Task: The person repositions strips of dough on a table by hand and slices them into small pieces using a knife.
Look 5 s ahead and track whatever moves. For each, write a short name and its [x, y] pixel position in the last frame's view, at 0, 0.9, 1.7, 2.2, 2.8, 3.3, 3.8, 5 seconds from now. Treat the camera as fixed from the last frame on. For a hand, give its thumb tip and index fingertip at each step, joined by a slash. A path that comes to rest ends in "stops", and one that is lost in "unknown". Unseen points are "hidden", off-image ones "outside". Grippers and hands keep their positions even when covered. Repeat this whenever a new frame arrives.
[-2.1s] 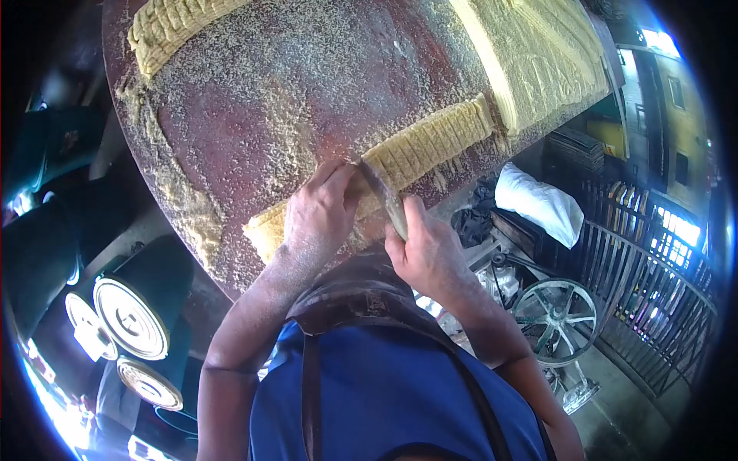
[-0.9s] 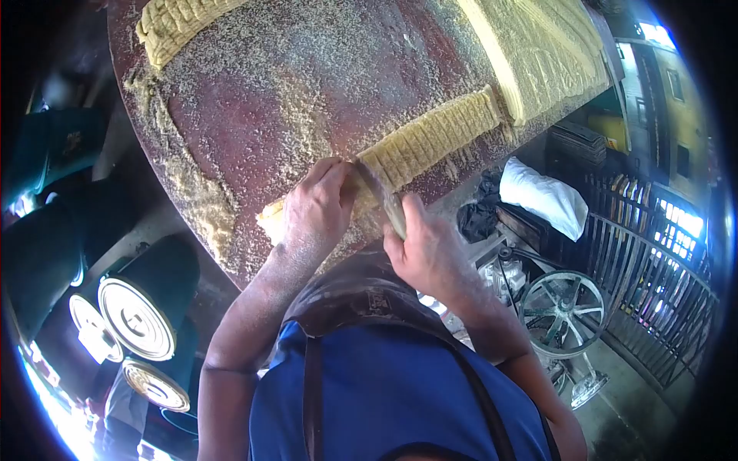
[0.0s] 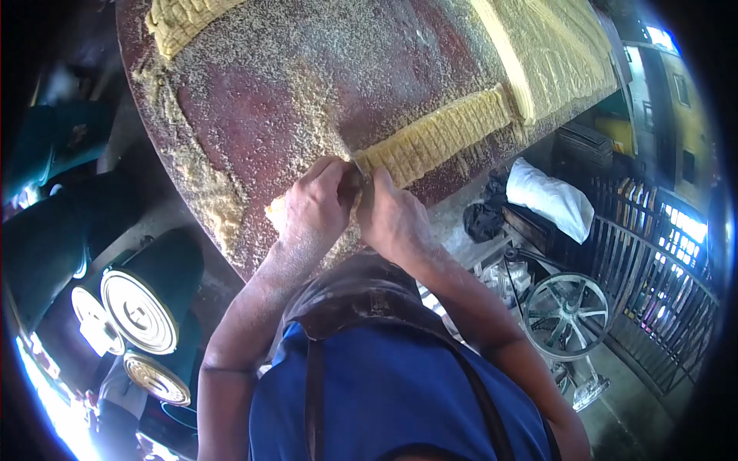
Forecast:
wide-bladed knife: [357, 165] [371, 205] [364, 217] [350, 201] [333, 187] [311, 183] [320, 227] [300, 196]
left hand: [351, 186]/[349, 169] [341, 196]/[339, 172] [326, 203]/[327, 178] [315, 209]/[314, 184] [313, 205]/[313, 186] [302, 210]/[302, 189] [292, 215]/[291, 191] [285, 213]/[282, 198]
right hand: [363, 207]/[377, 189] [379, 245]/[397, 230] [367, 253]/[383, 233] [355, 240]/[372, 225] [334, 226]/[349, 209] [310, 221]/[326, 204] [321, 259]/[338, 238] [298, 233]/[316, 219]

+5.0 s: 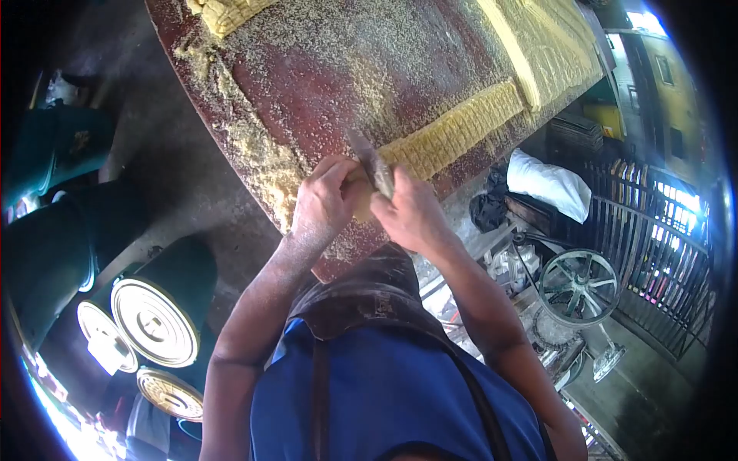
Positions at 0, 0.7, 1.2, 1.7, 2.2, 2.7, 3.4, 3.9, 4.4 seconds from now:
wide-bladed knife: [374, 165] [355, 171] [370, 192] [372, 203] [356, 163] [384, 194] [332, 163] [501, 138] [521, 141]
small dough end scrap: hidden hidden hidden hidden hidden [340, 201] [332, 200] [327, 199] [324, 189]
left hand: [358, 181]/[355, 167] [343, 181]/[343, 171] [339, 191]/[339, 173] [337, 189]/[337, 173] [337, 188]/[335, 180] [329, 200]/[330, 187] [328, 203]/[322, 199] [325, 198]/[312, 183] [317, 178]/[300, 174]
right hand: [374, 198]/[388, 186] [351, 193]/[365, 178] [366, 223]/[380, 214] [364, 231]/[381, 214] [351, 198]/[363, 190] [379, 233]/[391, 224] [340, 202]/[347, 197] [515, 160]/[513, 153] [540, 166]/[538, 162]

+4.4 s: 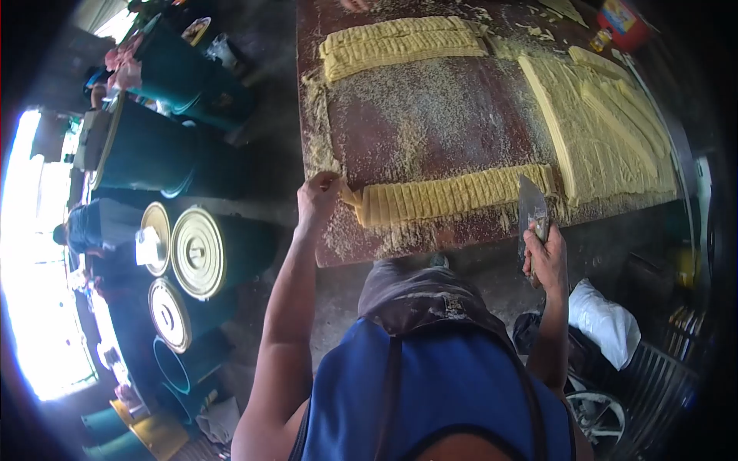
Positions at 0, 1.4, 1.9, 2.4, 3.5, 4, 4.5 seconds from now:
wide-bladed knife: [534, 219] [586, 187] [590, 146] [598, 151] stops
sliced dough strip: [454, 195] [454, 195] [454, 195] [466, 192] [408, 65] [402, 47] [402, 47]
left hand: [342, 183]/[337, 178] [546, 40]/[533, 31] [348, 179]/[338, 171] [405, 219]/[367, 188] [376, 80]/[339, 54] [372, 116]/[349, 90] [406, 180]/[380, 147]
right hand: [528, 231]/[530, 229] [595, 175]/[595, 174] [595, 158]/[598, 144] [526, 208]/[546, 169] [447, 68]/[470, 36] [485, 112]/[500, 88] [505, 170]/[513, 156]

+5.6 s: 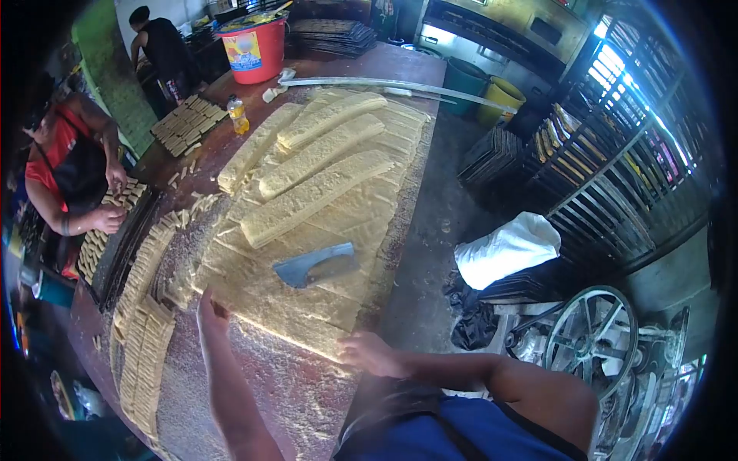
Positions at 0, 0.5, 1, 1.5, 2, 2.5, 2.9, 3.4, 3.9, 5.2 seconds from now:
wide-bladed knife: [315, 264] [315, 264] [315, 264] [315, 264] [315, 264] [315, 264] [315, 264] [315, 264] [315, 264] [305, 365]
long uncut dough strip: [274, 319] [274, 310] [253, 354] [294, 425] [291, 420] [290, 427] [290, 436] stops
left hand: [207, 285]/[212, 287] [214, 284]/[218, 280] [196, 382]/[200, 368] outside outside [313, 426]/[274, 409] [317, 404]/[289, 386] [323, 397]/[293, 376] [325, 393]/[290, 369] [309, 386]/[300, 382]
right hand: [341, 341]/[343, 343] [320, 343]/[332, 334] [296, 357]/[293, 335] [306, 386]/[299, 370] [314, 361]/[307, 349] [314, 362]/[308, 353] [306, 382]/[298, 372] [316, 366]/[301, 355] [320, 293]/[303, 276] [323, 388]/[320, 374]

